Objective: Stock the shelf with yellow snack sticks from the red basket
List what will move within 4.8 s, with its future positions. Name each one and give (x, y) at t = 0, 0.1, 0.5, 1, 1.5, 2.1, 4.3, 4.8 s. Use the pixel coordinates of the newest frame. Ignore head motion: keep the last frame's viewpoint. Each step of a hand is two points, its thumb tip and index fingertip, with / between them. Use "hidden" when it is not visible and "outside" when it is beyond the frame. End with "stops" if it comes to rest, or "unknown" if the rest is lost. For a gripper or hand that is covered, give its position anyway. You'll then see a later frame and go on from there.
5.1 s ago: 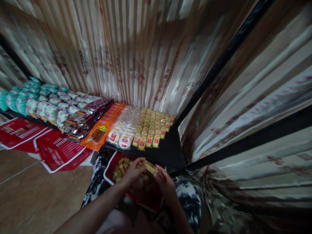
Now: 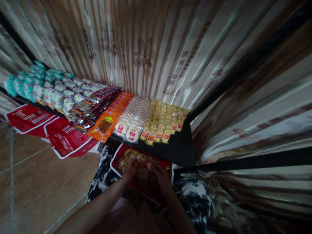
yellow wrapped snack stick: (145, 166) (146, 166) (161, 162) (172, 159) (181, 150) (178, 135) (174, 133) (174, 133)
right hand: (152, 166)/(151, 164) (154, 167)/(153, 165) (171, 165)/(168, 164) (185, 160)/(179, 156) (184, 153)/(187, 149) (181, 137)/(184, 131) unknown

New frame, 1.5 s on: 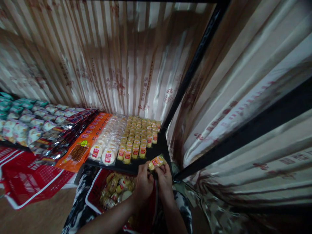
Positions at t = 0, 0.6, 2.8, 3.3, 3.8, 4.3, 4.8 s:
yellow wrapped snack stick: (156, 162) (153, 147) (150, 146) stops
yellow wrapped snack stick: hidden hidden hidden hidden (118, 185) (123, 186) (134, 180)
left hand: (149, 177)/(150, 162) (152, 169)/(152, 154) unknown
right hand: (156, 165)/(161, 159) (154, 149)/(157, 142) unknown

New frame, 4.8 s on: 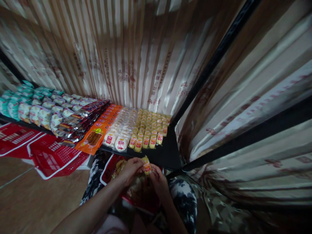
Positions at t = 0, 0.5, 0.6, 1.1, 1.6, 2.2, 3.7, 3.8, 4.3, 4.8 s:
yellow wrapped snack stick: (146, 166) (162, 155) (164, 150) (161, 141) stops
yellow wrapped snack stick: hidden hidden hidden hidden hidden hidden hidden (135, 172) (143, 170) (152, 167)
left hand: (145, 161)/(144, 164) (161, 152)/(159, 148) (160, 153)/(159, 147) (157, 155)/(158, 149) (154, 155)/(158, 150) (144, 168)/(149, 168) (127, 175)/(132, 171) (128, 174)/(132, 172) (137, 178)/(140, 169) (145, 176)/(151, 166)
right hand: (150, 171)/(148, 165) (162, 159)/(163, 155) (164, 154)/(164, 151) (163, 143)/(163, 141) (162, 143)/(162, 140) (163, 146)/(167, 143) (132, 173)/(133, 167) unknown

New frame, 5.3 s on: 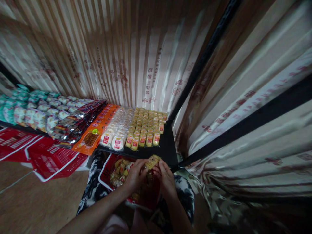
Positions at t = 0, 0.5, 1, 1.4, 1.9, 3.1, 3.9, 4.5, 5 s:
yellow wrapped snack stick: (152, 162) (156, 157) (154, 158) (159, 157) (165, 146) (163, 133) (160, 131) stops
left hand: (145, 170)/(150, 162) (153, 164)/(151, 159) (152, 158)/(150, 161) (157, 164)/(155, 163) (160, 159)/(159, 156) (162, 150)/(163, 147) unknown
right hand: (159, 162)/(157, 159) (159, 161)/(160, 157) (161, 162)/(161, 160) (162, 160)/(165, 155) (167, 148)/(174, 141) (163, 133)/(164, 131) (135, 176)/(133, 173) (133, 182)/(131, 179) (135, 177)/(133, 173)

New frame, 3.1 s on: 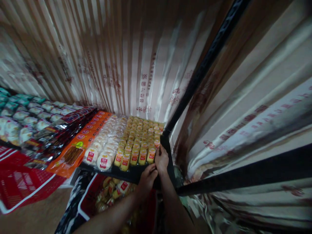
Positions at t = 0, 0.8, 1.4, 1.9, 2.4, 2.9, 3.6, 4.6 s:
round white wrapped cake: hidden hidden hidden (115, 203) (116, 199) (110, 202) (99, 206) (80, 188)
right hand: (158, 148)/(159, 144) (123, 203)/(122, 198) (122, 209)/(119, 204) (122, 205)/(121, 199) (120, 208)/(119, 204) (106, 217)/(107, 206) (99, 223)/(101, 213) (74, 197)/(81, 192)

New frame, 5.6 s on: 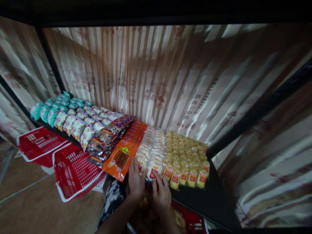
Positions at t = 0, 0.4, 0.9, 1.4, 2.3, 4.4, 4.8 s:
left hand: (144, 169)/(136, 157) (144, 168)/(136, 156) (143, 165)/(141, 155) (143, 163)/(140, 154) (144, 164)/(141, 154) (153, 209)/(153, 210) (150, 210)/(151, 208)
right hand: (155, 180)/(153, 171) (154, 179)/(153, 171) (154, 177)/(152, 168) (154, 175)/(152, 167) (154, 177)/(151, 165) unknown

